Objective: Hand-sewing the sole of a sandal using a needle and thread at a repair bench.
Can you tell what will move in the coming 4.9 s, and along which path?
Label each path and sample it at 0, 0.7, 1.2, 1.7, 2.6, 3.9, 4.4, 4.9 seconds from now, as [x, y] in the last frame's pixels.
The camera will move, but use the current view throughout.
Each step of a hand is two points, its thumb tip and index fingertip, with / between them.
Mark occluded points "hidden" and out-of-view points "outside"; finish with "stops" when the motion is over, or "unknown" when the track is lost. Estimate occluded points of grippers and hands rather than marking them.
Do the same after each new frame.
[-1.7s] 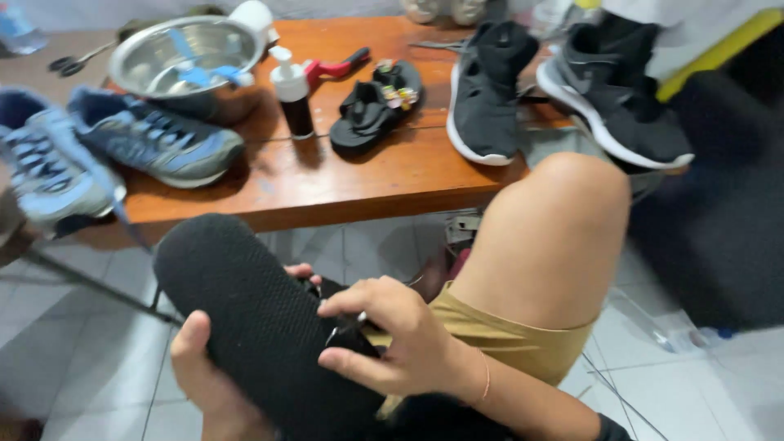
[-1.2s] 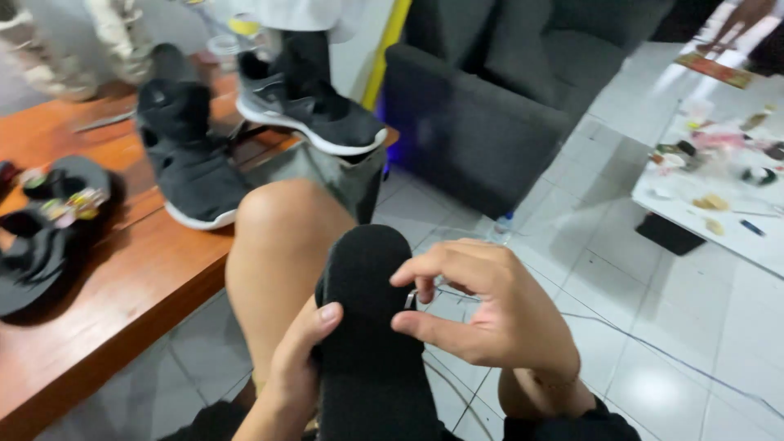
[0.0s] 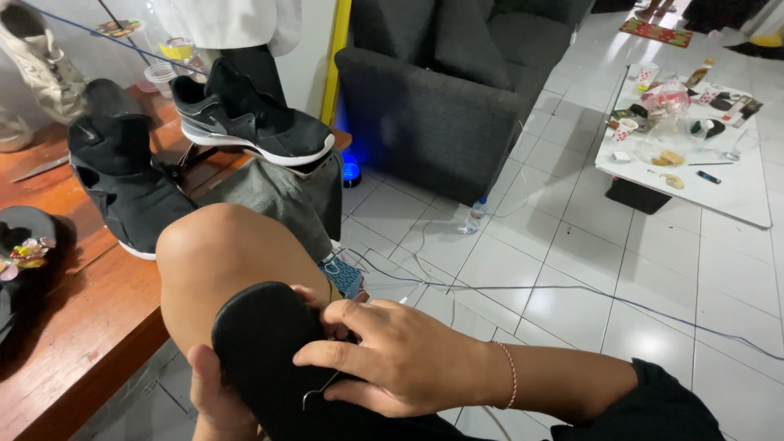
black sandal with flower decorations: hidden [264, 347] [273, 373] [244, 375] [239, 373] [242, 368] stops
thin metal hooked needle tool: [321, 390] [300, 354] [296, 307] [298, 319] stops
right hand: [322, 392]/[298, 353] [301, 368]/[278, 330] [321, 298]/[309, 295] [313, 303]/[306, 309] [310, 297]/[298, 301] stops

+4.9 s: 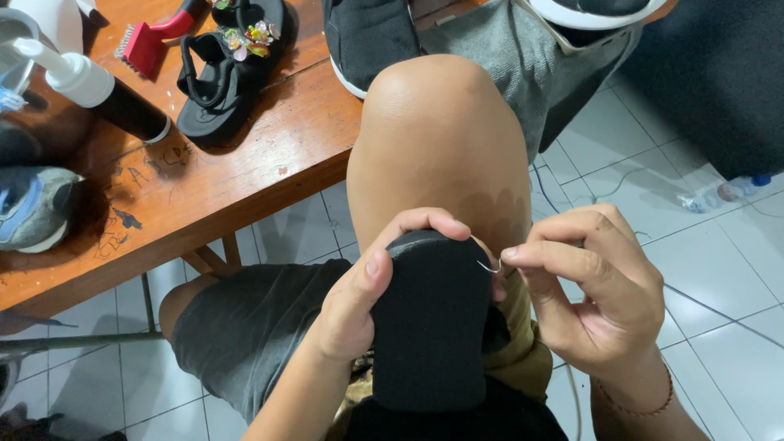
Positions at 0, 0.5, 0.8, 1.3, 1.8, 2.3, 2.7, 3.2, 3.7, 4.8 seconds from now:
right hand: [523, 253]/[513, 251] [521, 256]/[512, 251] [531, 249]/[510, 249] [535, 243]/[509, 245] [539, 247]/[525, 248] [529, 254]/[516, 252] stops

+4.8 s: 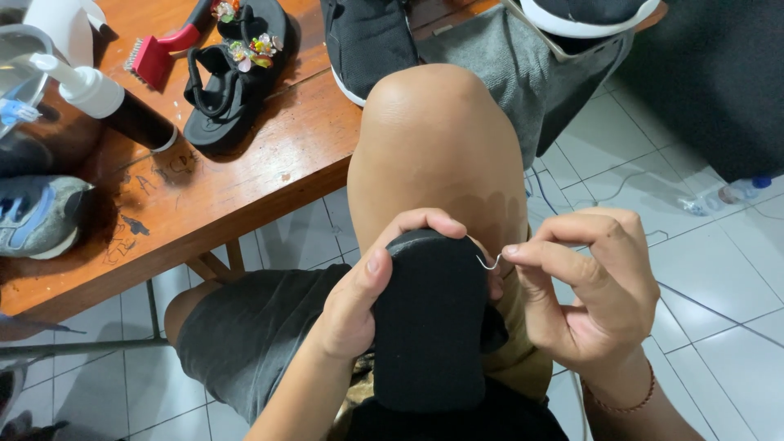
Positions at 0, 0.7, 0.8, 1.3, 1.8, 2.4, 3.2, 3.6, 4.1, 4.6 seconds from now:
black sandal with flower decorations: [430, 321] [430, 321] [429, 321] [429, 321] [429, 323] [428, 324] [430, 328] [429, 329] [428, 334] [441, 346]
thin metal hooked needle tool: [497, 260] [494, 261] [493, 261] [492, 258] [492, 255] [495, 259] [492, 257] [491, 260] [518, 225] [530, 271]
left hand: [384, 252]/[460, 234] [383, 253]/[459, 235] [384, 252]/[460, 235] [382, 250]/[457, 231] [384, 251]/[459, 231] [384, 253]/[460, 234] [385, 253]/[460, 233] [385, 253]/[460, 233] [387, 261]/[470, 236] [405, 253]/[512, 216]
right hand: [526, 251]/[512, 249] [520, 249]/[509, 249] [519, 249]/[508, 247] [523, 246]/[506, 246] [512, 244]/[503, 243] [511, 250]/[506, 254] [515, 250]/[507, 247] [522, 250]/[506, 252] [551, 223]/[528, 218] [633, 136]/[641, 81]

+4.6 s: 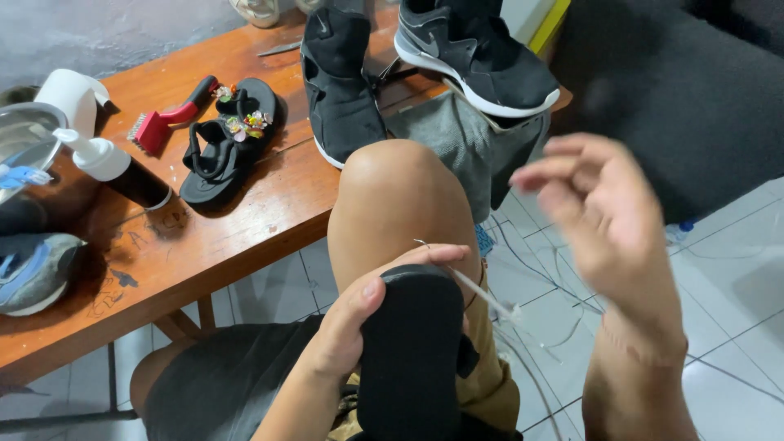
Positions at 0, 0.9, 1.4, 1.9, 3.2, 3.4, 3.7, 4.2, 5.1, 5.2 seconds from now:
black sandal with flower decorations: [412, 353] [449, 270] [476, 239] [474, 239] [444, 259] [365, 285] [226, 395] outside hidden hidden
thin metal hooked needle tool: [475, 288] [532, 205] [555, 173] [545, 171] [501, 182] [424, 208] [283, 282] outside outside outside
black and grey Nike sneaker: [475, 64] [464, 51] [468, 48] [468, 47] [465, 47] [462, 45] [377, 53] [377, 53] hidden hidden
left hand: [380, 275]/[463, 250] [421, 149]/[499, 138] [439, 103]/[509, 98] [434, 102]/[504, 98] [375, 127]/[456, 111] [266, 178]/[366, 131] [35, 330]/[202, 183] unknown
right hand: [541, 189]/[543, 152] [454, 70]/[475, 38] [457, 70]/[491, 39] [456, 68]/[483, 51] [458, 66]/[498, 35] [470, 27]/outside [318, 85]/[301, 85] [25, 432]/outside outside outside

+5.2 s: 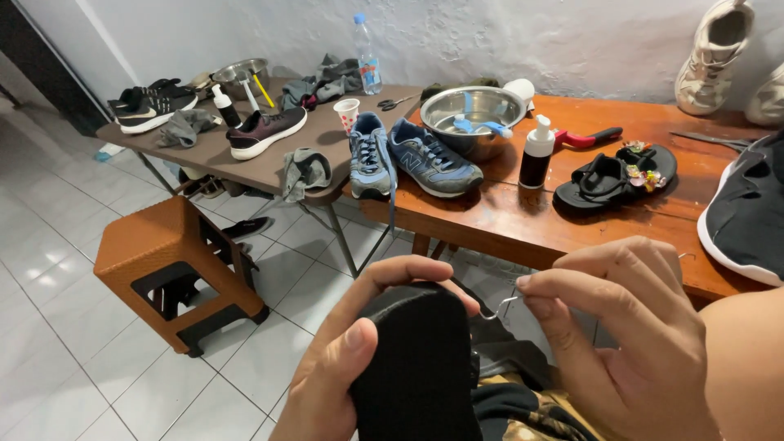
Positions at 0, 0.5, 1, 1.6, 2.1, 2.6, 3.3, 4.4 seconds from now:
black sandal with flower decorations: [414, 370] [424, 371] [430, 370] [433, 355] [435, 343] [440, 347] stops
thin metal hooked needle tool: [511, 299] [507, 316] [511, 312] [512, 319] [515, 313] [514, 310] [511, 309] [521, 327]
left hand: [368, 308]/[443, 277] [390, 318]/[465, 298] [400, 315]/[471, 297] [409, 287]/[476, 283] [413, 285]/[476, 276] [419, 289]/[482, 279] [421, 290]/[482, 282] [420, 296]/[487, 287]
right hand: [537, 289]/[531, 281] [525, 301]/[521, 300] [533, 294]/[525, 298] [522, 304]/[521, 301] [517, 299]/[511, 283] [508, 295]/[509, 296] [513, 290]/[511, 296] [545, 314]/[527, 300]

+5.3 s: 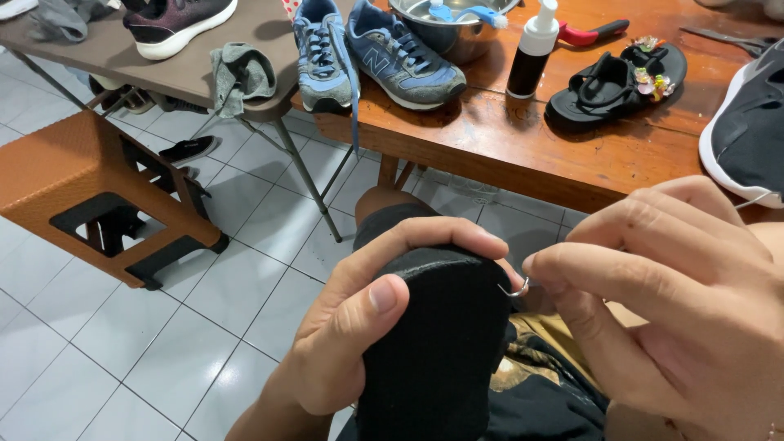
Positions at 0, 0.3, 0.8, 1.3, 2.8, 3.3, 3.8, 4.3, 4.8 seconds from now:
black sandal with flower decorations: [434, 349] [443, 352] [441, 354] [440, 353] [446, 354] [443, 354] [443, 355] [458, 359] [455, 357]
thin metal hooked needle tool: [524, 287] [525, 296] [542, 288] [540, 287] [548, 292] [542, 289] [538, 290] [567, 284] [554, 300]
left hand: [406, 277]/[494, 246] [423, 281]/[510, 253] [417, 281]/[508, 250] [412, 280]/[504, 248] [424, 279]/[513, 251] [421, 277]/[510, 246] [420, 277]/[510, 251] [442, 291]/[518, 257] [436, 283]/[515, 251]
right hand: [554, 269]/[532, 256] [557, 276]/[534, 265] [571, 269]/[550, 261] [567, 267]/[548, 260] [575, 268]/[553, 262] [565, 266]/[549, 266] [566, 267]/[549, 267] [587, 260]/[582, 248] [591, 277]/[558, 275]

